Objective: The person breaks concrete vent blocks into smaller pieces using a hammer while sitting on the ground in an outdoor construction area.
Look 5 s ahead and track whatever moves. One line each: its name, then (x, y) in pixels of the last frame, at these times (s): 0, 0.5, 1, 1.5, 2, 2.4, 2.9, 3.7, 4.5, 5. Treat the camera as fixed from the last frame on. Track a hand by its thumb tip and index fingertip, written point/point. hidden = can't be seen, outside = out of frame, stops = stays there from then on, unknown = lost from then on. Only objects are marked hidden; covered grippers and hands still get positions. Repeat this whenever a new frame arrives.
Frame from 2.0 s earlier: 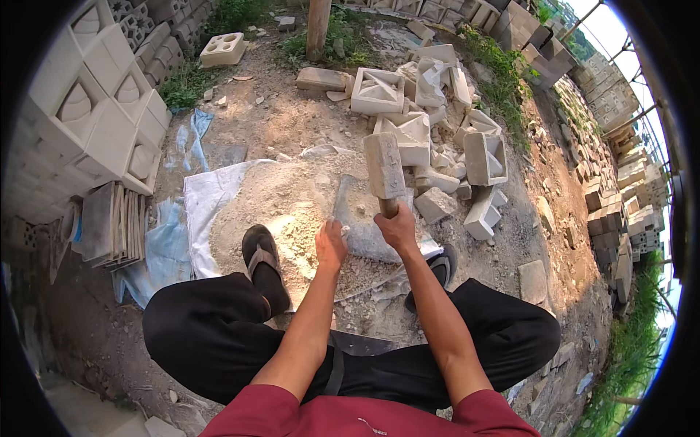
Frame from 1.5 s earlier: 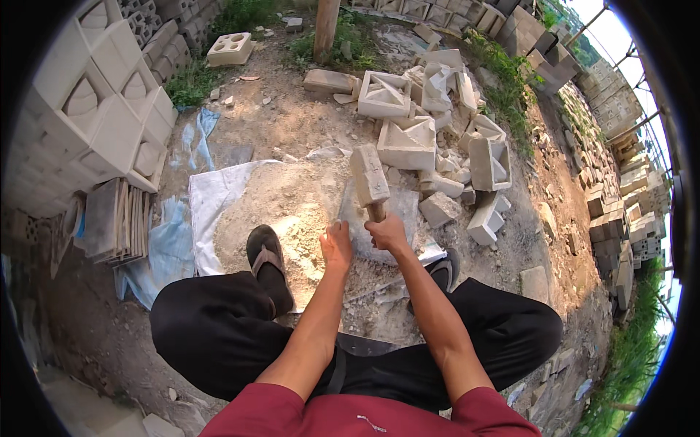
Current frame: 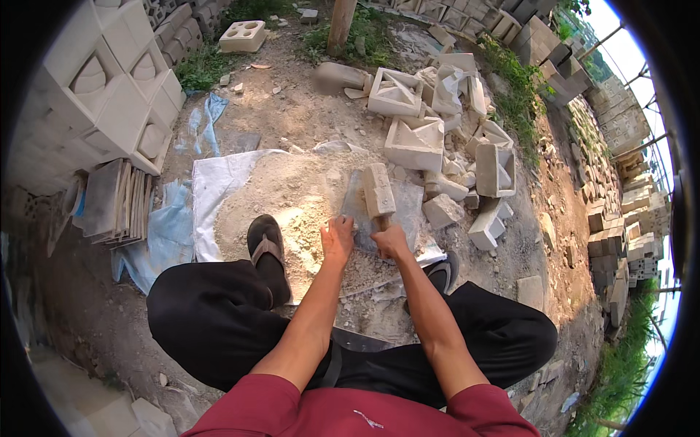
wooden mallet: (378, 193) (392, 152) (391, 206) (427, 214) (429, 206) (409, 215) (410, 215) (419, 208) (403, 214) (403, 219)
left hand: (350, 232)/(349, 222) (351, 232)/(350, 224) (357, 235)/(358, 225) (371, 214)/(365, 205) (384, 235)/(380, 220) (379, 239)/(377, 225) (377, 241)/(374, 225) (379, 243)/(372, 222) stops
right hand: (378, 232)/(384, 234) (378, 196)/(383, 200) (390, 247)/(399, 249) (416, 253)/(420, 257) (406, 243)/(409, 244) (401, 254)/(406, 257) (398, 253)/(403, 257) (397, 245)/(403, 244) (395, 254)/(401, 258) (392, 256)/(399, 261)

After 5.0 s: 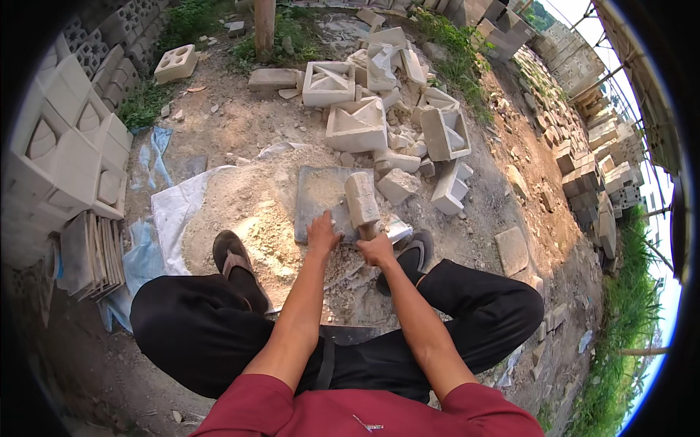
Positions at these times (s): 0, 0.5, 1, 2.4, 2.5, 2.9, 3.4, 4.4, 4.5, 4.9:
wooden mallet: (362, 202) (369, 209) (336, 167) (334, 186) (332, 179) (324, 181) (324, 181) (319, 197) (312, 204) (342, 150)
left hand: (342, 232)/(329, 211) (342, 231)/(338, 218) (314, 222)/(299, 210) (321, 225)/(315, 212) (319, 225)/(310, 211) (319, 221)/(304, 203) (315, 220)/(302, 207) (258, 214)/(265, 208) (263, 217)/(271, 209) (239, 218)/(242, 210)
right hand: (359, 241)/(368, 245) (354, 244)/(366, 247) (327, 213)/(333, 215) (335, 228)/(344, 230) (332, 221)/(340, 222) (329, 218)/(338, 219) (328, 221)/(336, 224) (322, 239)/(333, 233) (316, 245)/(326, 244) (336, 190)/(340, 197)

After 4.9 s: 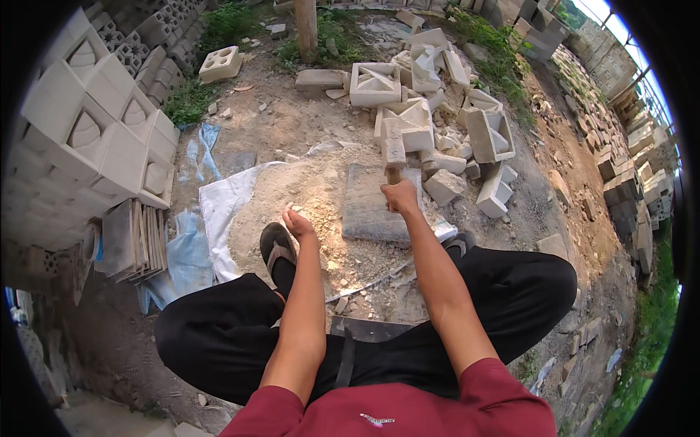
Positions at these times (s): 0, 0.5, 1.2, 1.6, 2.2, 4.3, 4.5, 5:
wooden mallet: (393, 147) (364, 177) (407, 186) (400, 194) (435, 164) (423, 187) (420, 197) (410, 197)
small concrete fragment: hidden hidden hidden hidden (402, 216) (401, 209) (401, 208) (377, 199)
left hand: (288, 210)/(291, 203) (321, 200)/(320, 200) (371, 209)/(365, 205) (379, 205)/(372, 203) (400, 217)/(393, 216) (391, 216)/(391, 206) (393, 222)/(390, 215) (391, 219)/(387, 209)
right hand: (386, 187)/(389, 195) (372, 217)/(380, 221) (395, 223)/(399, 230) (396, 232)/(406, 231) (423, 209)/(427, 210) (415, 227)/(419, 230) (411, 233)/(417, 236) (407, 238)/(411, 242)

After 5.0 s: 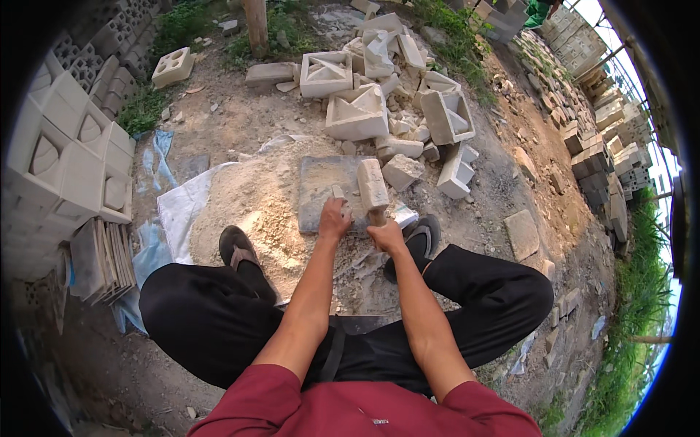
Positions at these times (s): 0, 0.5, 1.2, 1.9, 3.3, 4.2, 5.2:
wooden mallet: (372, 188) (384, 185) (389, 183) (378, 163) (378, 162) (373, 170) (355, 168)
left hand: (354, 211)/(349, 202) (357, 217)/(356, 205) (360, 209)/(358, 191) (333, 208)/(330, 197) (331, 209)/(325, 197) (329, 211)/(325, 201) (314, 206)/(304, 195)
right hand: (371, 230)/(376, 233) (381, 227)/(387, 230) (377, 223)/(382, 227) (368, 211)/(372, 218) (370, 208)/(373, 215) (364, 206)/(369, 214) (345, 214)/(349, 221)

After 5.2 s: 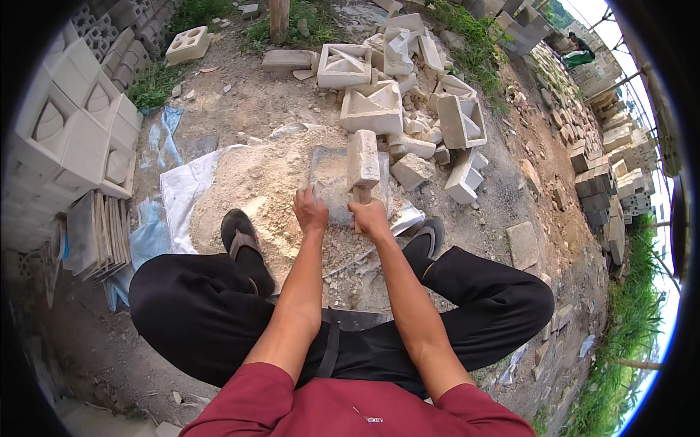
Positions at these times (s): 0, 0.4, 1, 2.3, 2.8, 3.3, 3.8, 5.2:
wooden mallet: (363, 163) (349, 168) (403, 172) (368, 148) (330, 105) (328, 109) (370, 165) (390, 170)
gray square slab: (346, 186) (346, 186) (346, 186) (344, 185) (315, 179) (326, 181) (354, 189) (355, 192)
left hand: (318, 197)/(309, 186) (311, 193)/(302, 183) (334, 194)/(327, 183) (319, 194)/(312, 183) (295, 186)/(286, 179) (288, 187)/(280, 181) (332, 190)/(327, 181) (345, 168)/(333, 155)
right hand: (349, 208)/(352, 215) (345, 204)/(350, 211) (386, 212)/(389, 219) (371, 186)/(377, 180) (325, 160)/(332, 160) (338, 163)/(348, 157) (373, 204)/(384, 198) (435, 133)/(431, 135)

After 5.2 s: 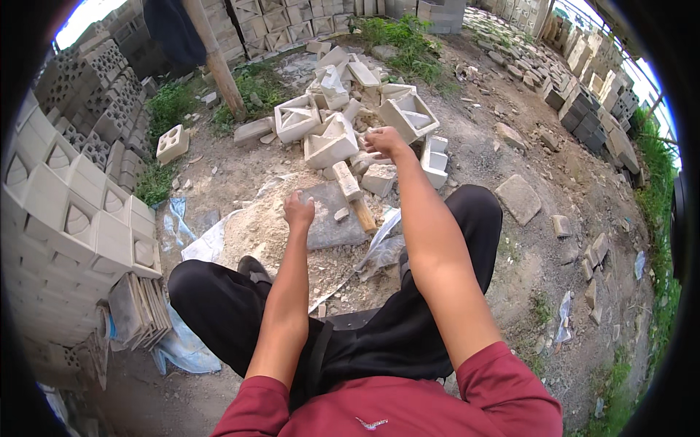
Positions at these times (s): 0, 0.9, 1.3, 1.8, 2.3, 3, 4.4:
wooden mallet: (349, 185) (349, 185) (349, 185) (350, 183) (360, 192) (357, 195) (351, 202)
left hand: (312, 198)/(299, 192) (295, 189)/(299, 191) (327, 214)/(323, 207) (347, 217)/(334, 215) (341, 225)/(340, 217) (340, 227)/(335, 221) (344, 233)/(338, 230)
right hand: (364, 137)/(364, 140) (374, 164)/(380, 166) (358, 200)/(367, 201) (353, 212)/(366, 207) (364, 219)/(378, 213) (365, 228)/(378, 212) (358, 233)/(370, 216)

